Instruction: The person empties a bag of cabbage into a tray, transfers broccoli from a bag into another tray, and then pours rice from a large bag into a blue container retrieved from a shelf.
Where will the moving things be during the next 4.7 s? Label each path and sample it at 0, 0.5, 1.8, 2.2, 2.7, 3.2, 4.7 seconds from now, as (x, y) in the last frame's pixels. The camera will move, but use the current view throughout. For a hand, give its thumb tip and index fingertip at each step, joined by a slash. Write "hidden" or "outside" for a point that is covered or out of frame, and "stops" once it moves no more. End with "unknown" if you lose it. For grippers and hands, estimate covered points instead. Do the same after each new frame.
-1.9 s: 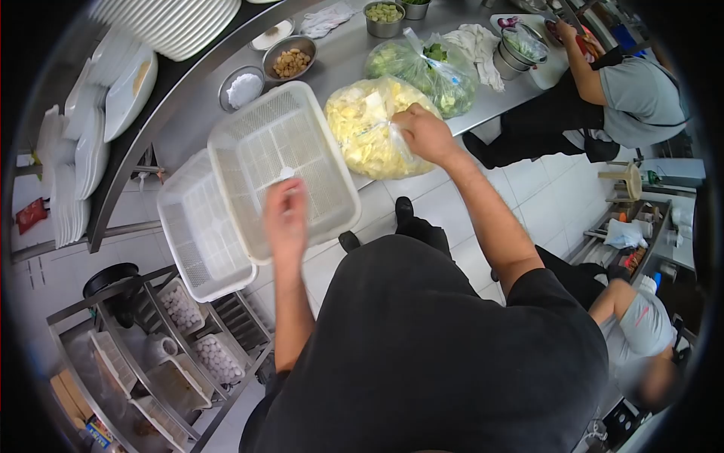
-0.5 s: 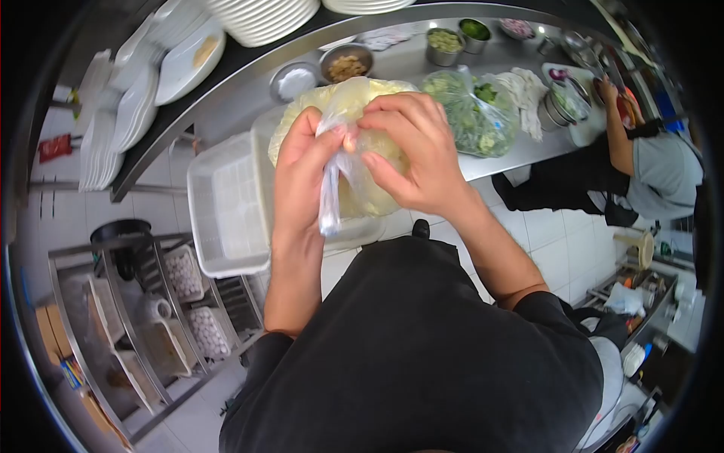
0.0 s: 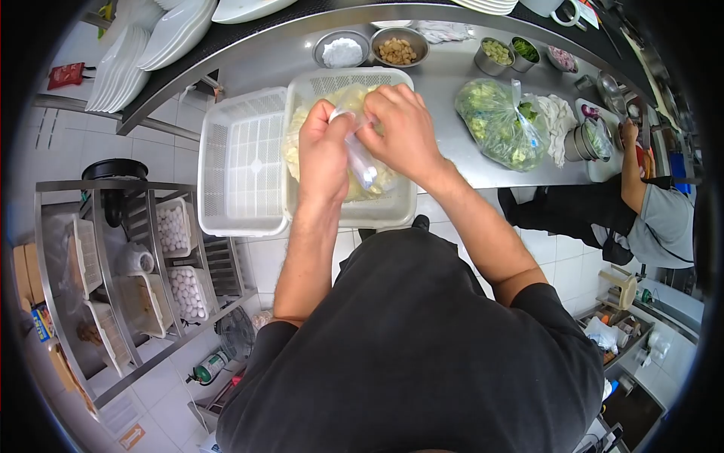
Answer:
clear plastic cabbage bag: (345, 147) (351, 144) (335, 158) (365, 127) (368, 132) stops
left hand: (350, 115)/(342, 124) (333, 136)/(325, 144) (368, 78)/(369, 77) (335, 82)/(318, 67) (320, 127)/(292, 113) (322, 112)/(316, 112) (350, 102)/(346, 88)
right hand: (369, 125)/(376, 120) (357, 73)/(382, 80) (367, 168)/(347, 174) (385, 163)/(364, 173) (425, 154)/(419, 158) (397, 190)/(419, 202) (412, 130)/(414, 120)

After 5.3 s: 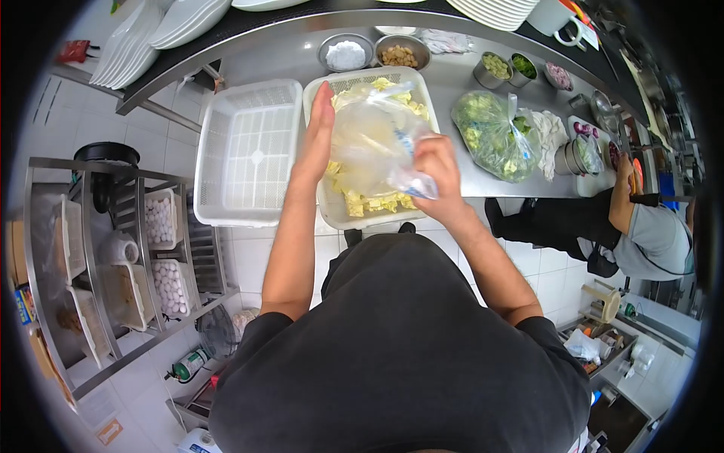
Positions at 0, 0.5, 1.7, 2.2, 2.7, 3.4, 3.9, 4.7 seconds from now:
clear plastic cabbage bag: (377, 145) (339, 141) (274, 168) (345, 124) (390, 148) (315, 103) (285, 85) (275, 123)
cream perforated plastic tray: (373, 147) (373, 147) (376, 162) (383, 180) (383, 180) (388, 175) (381, 177) (404, 171)
left hand: (343, 111)/(329, 87) (309, 142)/(307, 125) (259, 136)/(284, 121) (316, 96)/(338, 86) (392, 179)/(392, 140) (308, 119)/(303, 87) (275, 81)/(282, 78) (271, 115)/(276, 117)
right hand: (405, 169)/(417, 167) (417, 186)/(414, 151) (388, 222)/(382, 222) (350, 187)/(360, 178) (421, 156)/(402, 165) (397, 227)/(400, 220) (403, 240)/(403, 231) (406, 218)/(409, 216)

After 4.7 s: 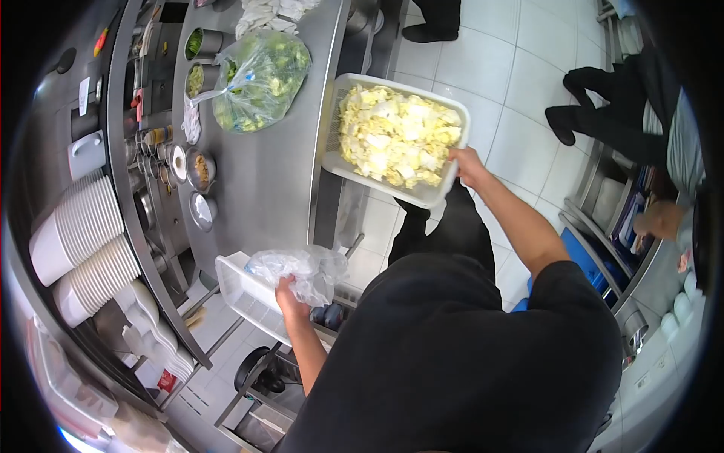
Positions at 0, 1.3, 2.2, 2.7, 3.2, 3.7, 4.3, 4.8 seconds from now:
clear plastic cabbage bag: (300, 272) (327, 285) (276, 340) (289, 374) (286, 370) (242, 308) (253, 275) (249, 281)
clear plastic broccoli bag: (258, 79) (258, 79) (258, 79) (262, 88) (260, 93) (252, 211) (275, 203) (276, 196)
cream perforated plastic tray: (394, 138) (350, 82) (344, 115) stops
left hand: (290, 276)/(293, 268) (315, 293)/(320, 284) (267, 348)/(259, 340) (275, 383)/(276, 375) (273, 379)/(272, 370) (235, 292)/(212, 269) (254, 254)/(246, 227) (244, 254)/(244, 248)
right hand: (449, 157)/(445, 149) (357, 75)/(363, 83) (425, 163)/(431, 160) (229, 105)/(229, 83) (215, 128)/(216, 112) (231, 247)/(229, 238) (227, 211)/(214, 207) (228, 185)/(225, 182)

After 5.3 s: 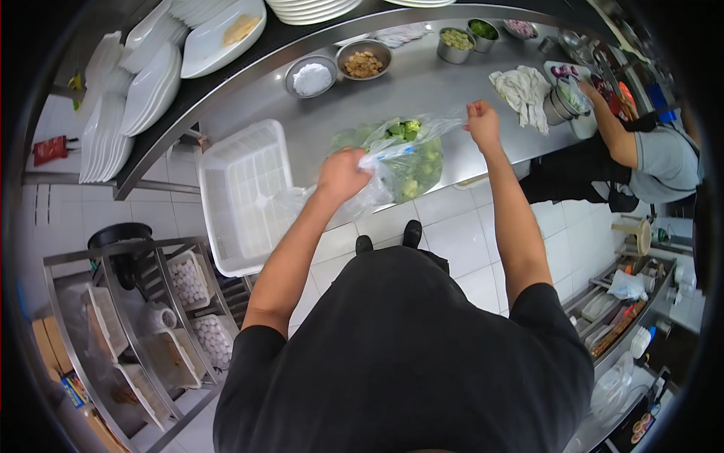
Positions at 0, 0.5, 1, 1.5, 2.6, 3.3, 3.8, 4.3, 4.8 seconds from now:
clear plastic cabbage bag: (334, 204) (277, 240) (182, 250) (243, 263) (213, 250) (193, 237) (192, 232) (193, 221) (171, 218)
clear plastic broccoli bag: (394, 159) (354, 165) (244, 200) (244, 191) (239, 198) (242, 205) (232, 200) (228, 195) (213, 185)
left hand: (367, 170)/(363, 162) (249, 206)/(253, 189) (172, 233)/(176, 225) (223, 249)/(217, 243) (194, 231)/(191, 222) (174, 221)/(177, 212) (173, 214)/(173, 206) (183, 219)/(181, 208) (159, 216)/(159, 199)
right hand: (467, 105)/(467, 111) (365, 110)/(353, 94) (220, 150)/(243, 160) (242, 160)/(249, 141) (185, 179)/(193, 175) (211, 230)/(193, 205) (176, 206)/(184, 200) (160, 202)/(167, 196) (167, 185)/(159, 172)

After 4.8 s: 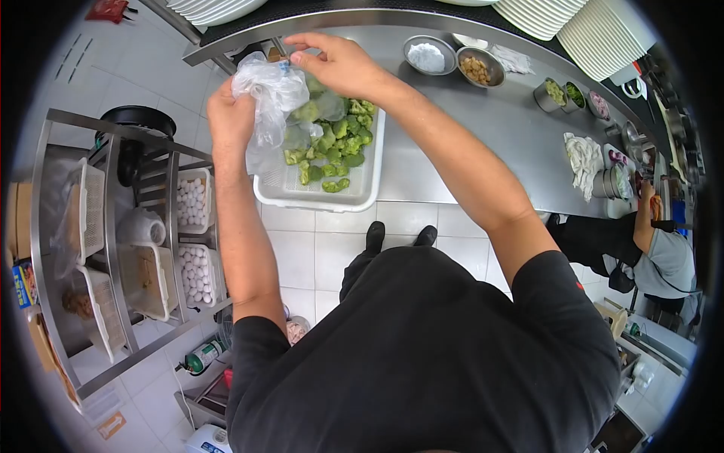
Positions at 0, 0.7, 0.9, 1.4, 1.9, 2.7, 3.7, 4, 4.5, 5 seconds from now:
clear plastic cabbage bag: (266, 104) (253, 144) (291, 159) (291, 142) (245, 132) (246, 164) (204, 198) (250, 199) (259, 200) hidden
clear plastic broccoli bag: (311, 100) (311, 122) (320, 115) (324, 109) (292, 112) (287, 125) (242, 170) (280, 181) (291, 204) hidden
white perforated plastic tray: (320, 136) (320, 136) (320, 136) (320, 136) (320, 136) (320, 136) (320, 136) (328, 131) (420, 193) (492, 299)
left hand: (253, 94)/(263, 75) (247, 125)/(249, 113) (280, 143)/(278, 132) (278, 123)/(280, 108) (237, 110)/(243, 101) (234, 146)/(238, 138) (204, 186)/(201, 178) (263, 196)/(262, 191) (275, 200)/(271, 193) unknown
right hand: (297, 63)/(289, 45) (342, 82)/(344, 80) (348, 77)/(351, 76) (331, 126)/(339, 105) (313, 127)/(315, 119) (307, 96)/(312, 94) (350, 214)/(355, 224) (342, 192)/(340, 206) (442, 243)/(435, 235) (477, 341)/(475, 329)

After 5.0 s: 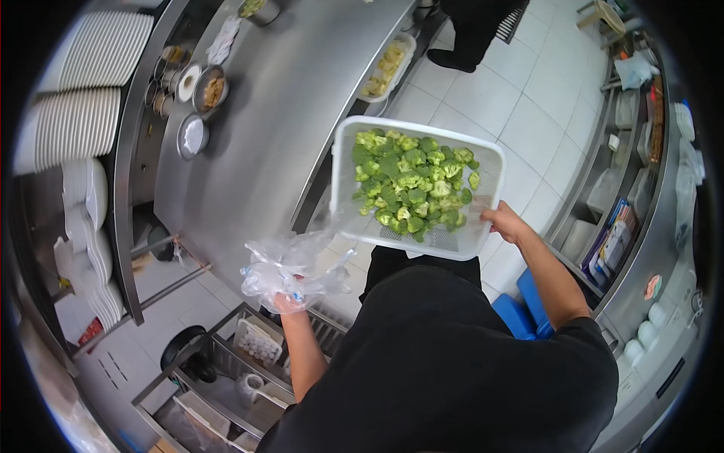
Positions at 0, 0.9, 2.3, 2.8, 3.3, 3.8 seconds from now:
clear plastic cabbage bag: hidden hidden (590, 59) (634, 47) hidden hidden
clear plastic broccoli bag: hidden hidden (590, 59) (634, 47) hidden hidden
white perforated plastic tray: (416, 187) (353, 145) hidden hidden hidden hidden
right hand: (483, 218)/(474, 207) (357, 162)/(362, 161) (604, 56)/(596, 45) (637, 46)/(631, 40) unknown

